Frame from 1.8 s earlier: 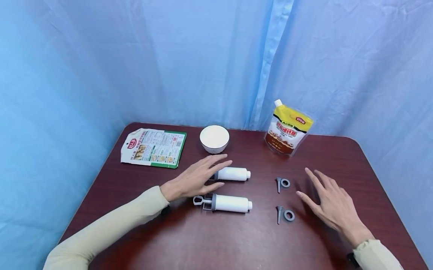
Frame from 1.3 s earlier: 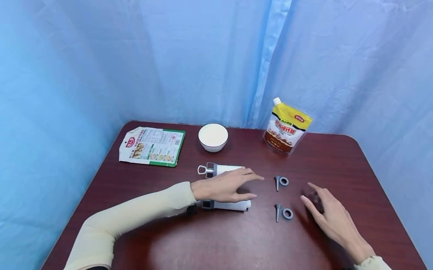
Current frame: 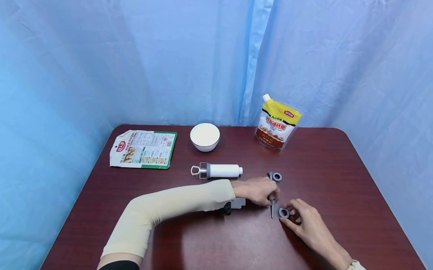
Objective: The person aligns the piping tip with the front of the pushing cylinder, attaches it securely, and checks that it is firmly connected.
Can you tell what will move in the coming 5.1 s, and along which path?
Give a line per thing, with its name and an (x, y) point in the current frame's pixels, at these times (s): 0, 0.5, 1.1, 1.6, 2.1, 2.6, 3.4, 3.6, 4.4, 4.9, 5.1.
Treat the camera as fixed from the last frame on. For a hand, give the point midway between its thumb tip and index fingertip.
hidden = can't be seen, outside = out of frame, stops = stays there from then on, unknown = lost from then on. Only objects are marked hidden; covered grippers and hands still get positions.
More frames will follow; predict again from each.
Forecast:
white piping syringe cylinder: (235, 204) (235, 204) (235, 204) (235, 204) (235, 204) (235, 204) (235, 204) (235, 204) (235, 204) (217, 200) (216, 200)
long gray piping tip: (273, 208) (272, 212) (273, 216) (275, 209) (275, 196) (274, 194) (273, 190) stops
gray screw ring: (283, 213) (284, 214) (284, 213) (284, 209) (286, 199) (278, 196) (274, 190) stops
left hand: (275, 201) (275, 205) (275, 208) (274, 204) (272, 193) (274, 194) (272, 192) (270, 191) (245, 192) (232, 198) (230, 199)
right hand: (283, 213) (285, 213) (285, 213) (285, 207) (289, 199) (281, 195) (276, 190) stops

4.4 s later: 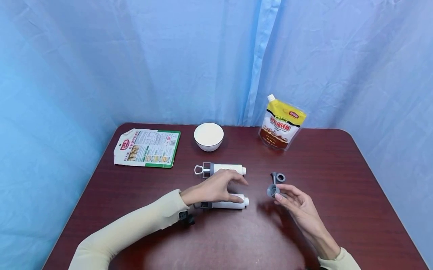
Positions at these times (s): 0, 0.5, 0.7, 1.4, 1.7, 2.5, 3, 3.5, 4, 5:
long gray piping tip: (272, 191) (273, 191) (274, 190) (275, 192) (274, 193) (269, 196) (267, 201) (267, 202) stops
gray screw ring: (273, 191) (274, 191) (275, 190) (275, 192) (275, 193) (267, 196) (262, 201) (260, 202) (259, 203) (257, 204)
left hand: (248, 192) (236, 198) (233, 199) (230, 199) (231, 199) (239, 199) (240, 201) (240, 203) stops
right hand: (278, 190) (279, 189) (280, 188) (281, 191) (280, 192) (272, 194) (266, 199) (263, 201) stops

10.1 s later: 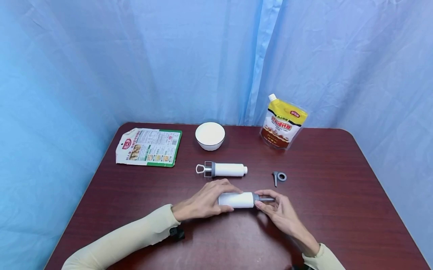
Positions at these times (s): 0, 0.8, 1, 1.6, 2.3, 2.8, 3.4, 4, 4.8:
white piping syringe cylinder: (229, 200) (229, 208) (229, 209) stops
long gray piping tip: (267, 199) (264, 211) (265, 212) stops
gray screw ring: (256, 199) (255, 210) (255, 211) stops
left hand: (241, 200) (240, 208) (240, 209) (250, 198) (274, 177) (279, 172) (281, 172) (279, 171) (277, 167)
right hand: (258, 198) (256, 209) (257, 210) (269, 199) (284, 190) (288, 183) (286, 177) stops

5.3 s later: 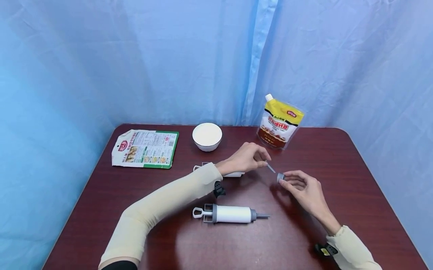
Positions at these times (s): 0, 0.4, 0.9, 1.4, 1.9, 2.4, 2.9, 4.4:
gray piping tip: (271, 167) (270, 163) (269, 170) (265, 172) (263, 172) (261, 172) stops
gray screw ring: (280, 178) (281, 176) (275, 174) (267, 173) (265, 172) (262, 172) stops
left hand: (271, 163) (268, 161) (267, 167) (267, 171) (264, 173) (262, 173) (252, 167) (232, 172)
right hand: (284, 177) (284, 176) (279, 174) (273, 173) (268, 172) stops

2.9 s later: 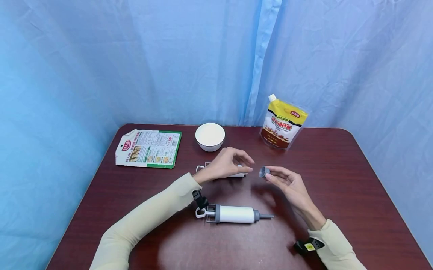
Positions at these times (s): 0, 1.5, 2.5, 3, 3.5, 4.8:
gray piping tip: (263, 173) (264, 175) (266, 178) (268, 180) (269, 181) (274, 180)
left hand: (255, 167) (235, 172) (241, 177) (244, 178) stops
right hand: (270, 172) (268, 175) (265, 177) (264, 178) (264, 178) (264, 174)

